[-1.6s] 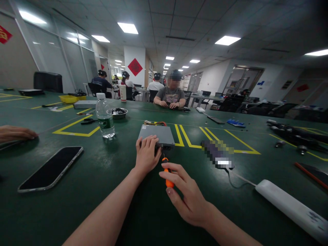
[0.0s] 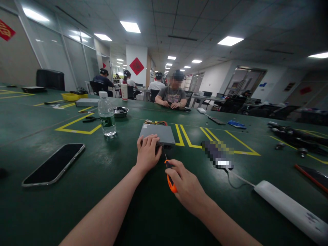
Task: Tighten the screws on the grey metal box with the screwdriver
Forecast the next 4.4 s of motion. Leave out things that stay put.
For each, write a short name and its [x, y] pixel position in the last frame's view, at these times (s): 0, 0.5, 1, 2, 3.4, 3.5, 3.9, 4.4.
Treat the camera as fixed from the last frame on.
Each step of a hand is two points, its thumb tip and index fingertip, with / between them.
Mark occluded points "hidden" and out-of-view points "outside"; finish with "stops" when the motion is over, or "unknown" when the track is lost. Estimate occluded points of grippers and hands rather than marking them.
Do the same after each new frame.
orange and black screwdriver: [169, 171] [177, 170] [184, 166] [181, 165] [177, 167] stops
right hand: [174, 176]/[166, 172] [176, 173]/[178, 177] [182, 169]/[185, 172] [182, 173]/[180, 167] [178, 178]/[175, 172] stops

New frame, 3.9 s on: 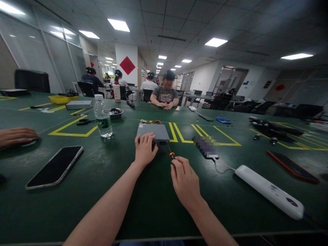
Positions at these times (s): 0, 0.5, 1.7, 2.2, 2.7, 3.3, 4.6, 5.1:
orange and black screwdriver: [173, 159] [173, 158] [172, 159] [168, 158] [163, 161] [166, 160] [163, 161] [166, 156]
right hand: [175, 166]/[172, 162] [175, 166]/[172, 161] [175, 166]/[172, 162] [170, 166]/[167, 161] [164, 174]/[158, 168] [166, 169]/[161, 163] [163, 170]/[157, 165] [165, 168]/[159, 165]

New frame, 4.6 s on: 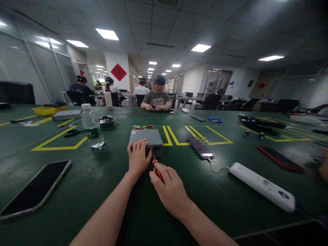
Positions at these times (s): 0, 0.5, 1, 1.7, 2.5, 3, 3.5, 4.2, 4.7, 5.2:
orange and black screwdriver: [156, 168] [159, 163] [159, 163] [159, 161] [161, 160] [160, 161] [160, 159] [161, 162] [162, 160] [176, 161]
right hand: [157, 178]/[151, 173] [159, 175]/[152, 173] [161, 173]/[155, 170] [158, 172]/[155, 169] [160, 171]/[157, 167] [161, 169]/[158, 167] [160, 169]/[159, 165] [161, 172]/[158, 170] [161, 169]/[163, 163] [177, 167]/[176, 164]

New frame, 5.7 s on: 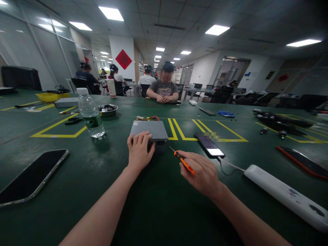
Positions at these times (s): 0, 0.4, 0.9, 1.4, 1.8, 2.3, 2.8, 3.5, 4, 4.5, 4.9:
orange and black screwdriver: [180, 158] [176, 159] [179, 158] [179, 157] [178, 156] [177, 161] [174, 161] [175, 160] [177, 160] [173, 160] [173, 161]
right hand: [182, 165]/[181, 162] [176, 171]/[175, 167] [175, 172]/[177, 164] [179, 170]/[178, 162] [177, 170]/[181, 162] [179, 169]/[181, 163] [176, 173]/[175, 165] [177, 172]/[175, 166] [179, 169]/[179, 164] [172, 171]/[173, 165] [173, 171]/[172, 166]

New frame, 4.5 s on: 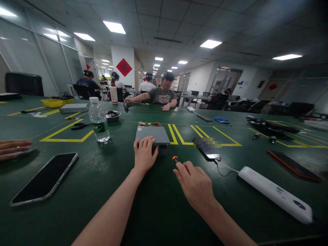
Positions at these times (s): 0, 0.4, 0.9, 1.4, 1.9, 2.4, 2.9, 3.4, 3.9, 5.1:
orange and black screwdriver: [176, 161] [176, 162] [180, 158] [178, 161] [174, 160] [178, 161] [169, 160] [171, 158] [172, 155] [165, 163]
right hand: [176, 170]/[176, 166] [176, 170]/[175, 166] [181, 168]/[180, 164] [179, 169]/[178, 164] [178, 170]/[175, 166] [179, 166]/[180, 163] [173, 169]/[171, 166] [174, 167]/[173, 161] [177, 164]/[173, 160] [165, 174]/[160, 171]

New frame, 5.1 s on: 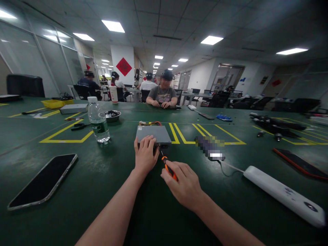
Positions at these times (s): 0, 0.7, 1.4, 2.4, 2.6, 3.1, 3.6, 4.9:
orange and black screwdriver: [167, 164] [167, 160] [170, 161] [168, 162] [170, 162] [186, 160] [184, 160] [180, 161]
right hand: [167, 175]/[162, 173] [170, 174]/[164, 168] [169, 171]/[167, 167] [171, 171]/[165, 167] [168, 170]/[170, 165] [188, 164]/[188, 162] [186, 165]/[185, 161] [182, 171]/[181, 165]

